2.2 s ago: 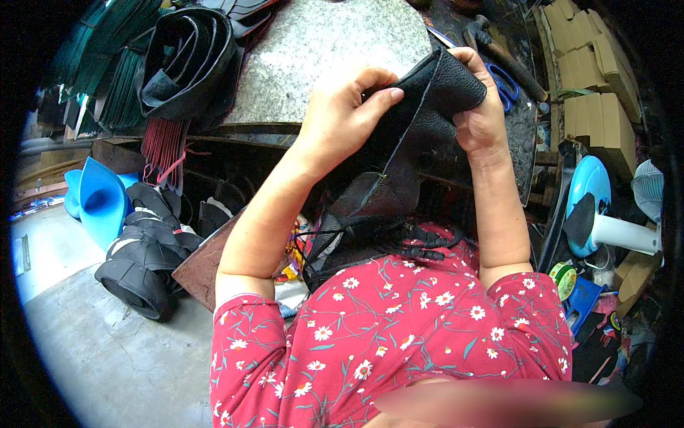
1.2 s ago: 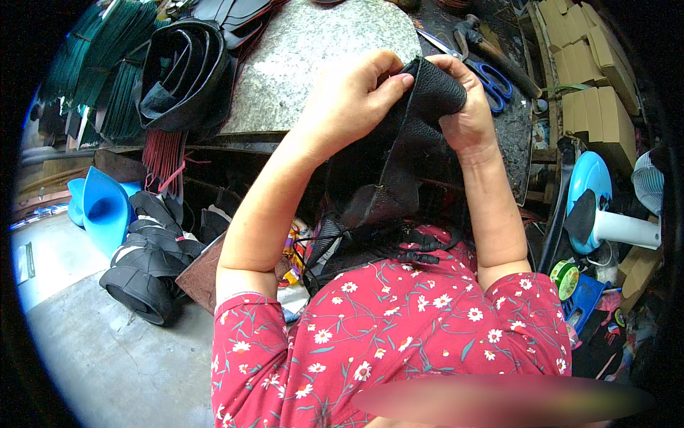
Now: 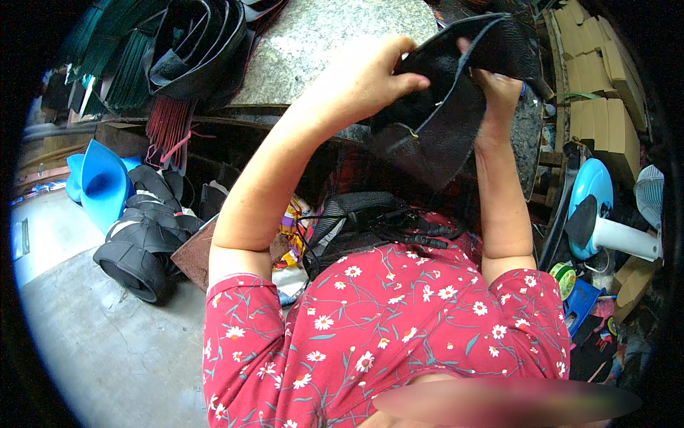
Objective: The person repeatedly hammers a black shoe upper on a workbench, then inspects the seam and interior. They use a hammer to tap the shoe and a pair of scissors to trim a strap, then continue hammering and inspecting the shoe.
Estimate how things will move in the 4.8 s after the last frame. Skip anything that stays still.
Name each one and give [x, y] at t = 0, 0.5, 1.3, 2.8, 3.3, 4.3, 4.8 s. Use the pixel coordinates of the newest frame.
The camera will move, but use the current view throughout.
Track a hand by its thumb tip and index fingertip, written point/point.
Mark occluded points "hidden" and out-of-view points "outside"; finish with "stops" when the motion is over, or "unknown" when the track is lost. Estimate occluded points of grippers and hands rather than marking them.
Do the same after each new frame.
black leather shoe upper: [449, 96] [448, 115] [429, 120] [445, 122] [430, 124] [441, 129] [445, 114]
left hand: [422, 77]/[413, 49] [431, 75]/[424, 27] [392, 83]/[396, 68] [433, 85]/[417, 56] [401, 82]/[407, 78] [407, 99]/[400, 109] [413, 97]/[406, 100]
right hand: [463, 60]/[463, 44] [442, 61]/[438, 48] [457, 74]/[445, 62] [441, 73]/[437, 60] [458, 73]/[440, 62] [463, 75]/[463, 58] [461, 60]/[440, 54]

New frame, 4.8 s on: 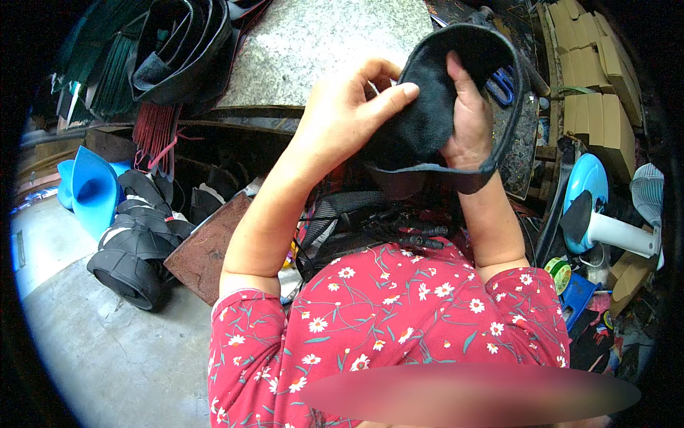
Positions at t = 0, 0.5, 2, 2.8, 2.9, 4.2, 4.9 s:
black leather shoe upper: [438, 112] [433, 117] [451, 101] [451, 98] [454, 98] [344, 79] [378, 100]
left hand: [405, 95]/[398, 98] [409, 72]/[404, 83] [398, 108]/[380, 101] [392, 110]/[389, 125] [396, 114]/[392, 129] [349, 24]/[334, 24] [356, 61]/[364, 35]
right hand: [456, 57]/[433, 51] [440, 61]/[418, 50] [416, 82]/[409, 67] [417, 76]/[413, 65] [418, 75]/[414, 64] [536, 251]/[458, 179] [415, 69]/[416, 52]

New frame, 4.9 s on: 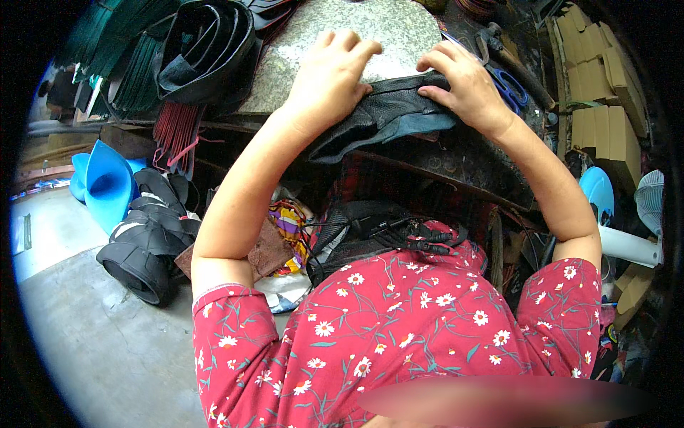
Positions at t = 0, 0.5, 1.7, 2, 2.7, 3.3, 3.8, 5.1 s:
black leather shoe upper: [390, 112] [404, 122] [413, 115] [409, 119] [400, 115] [391, 129] [405, 174] [410, 134]
claw hammer with wooden handle: [516, 66] [516, 66] [461, 82] [456, 89] [459, 55] [437, 36] [440, 46] [440, 46]
left hand: [370, 75]/[378, 50] [402, 87]/[401, 80] [394, 120]/[389, 99] [392, 108]/[382, 90] [369, 112]/[349, 100] [367, 105]/[353, 88] [420, 148]/[404, 155] [386, 86]/[369, 101]
right hand: [425, 84]/[427, 67] [441, 109]/[434, 98] [477, 98]/[471, 66] [470, 111]/[466, 79] [471, 90]/[468, 57] [430, 57]/[418, 37] [442, 123]/[438, 132] [450, 76]/[449, 97]

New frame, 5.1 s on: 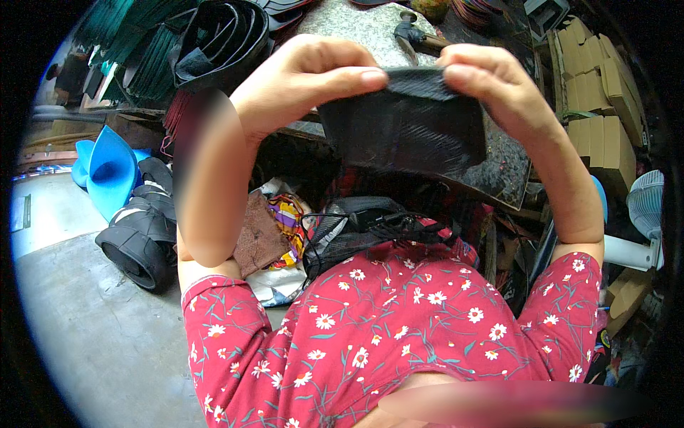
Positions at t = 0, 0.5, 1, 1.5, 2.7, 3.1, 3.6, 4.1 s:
black leather shoe upper: [406, 123] [393, 136] [393, 129] [405, 128] [407, 111] [407, 120] [396, 105] [396, 107]
left hand: [387, 80]/[372, 94] [408, 91]/[399, 104] [401, 98]/[384, 100] [404, 90]/[393, 95] [393, 70]/[400, 79] [400, 75]/[404, 84] [349, 69]/[355, 77] [344, 66]/[353, 74]
right hand: [442, 73]/[442, 93] [415, 86]/[411, 85] [415, 94]/[413, 84] [419, 100]/[422, 89] [416, 77]/[416, 57] [420, 86]/[414, 66] [443, 53]/[435, 58] [440, 61]/[431, 57]

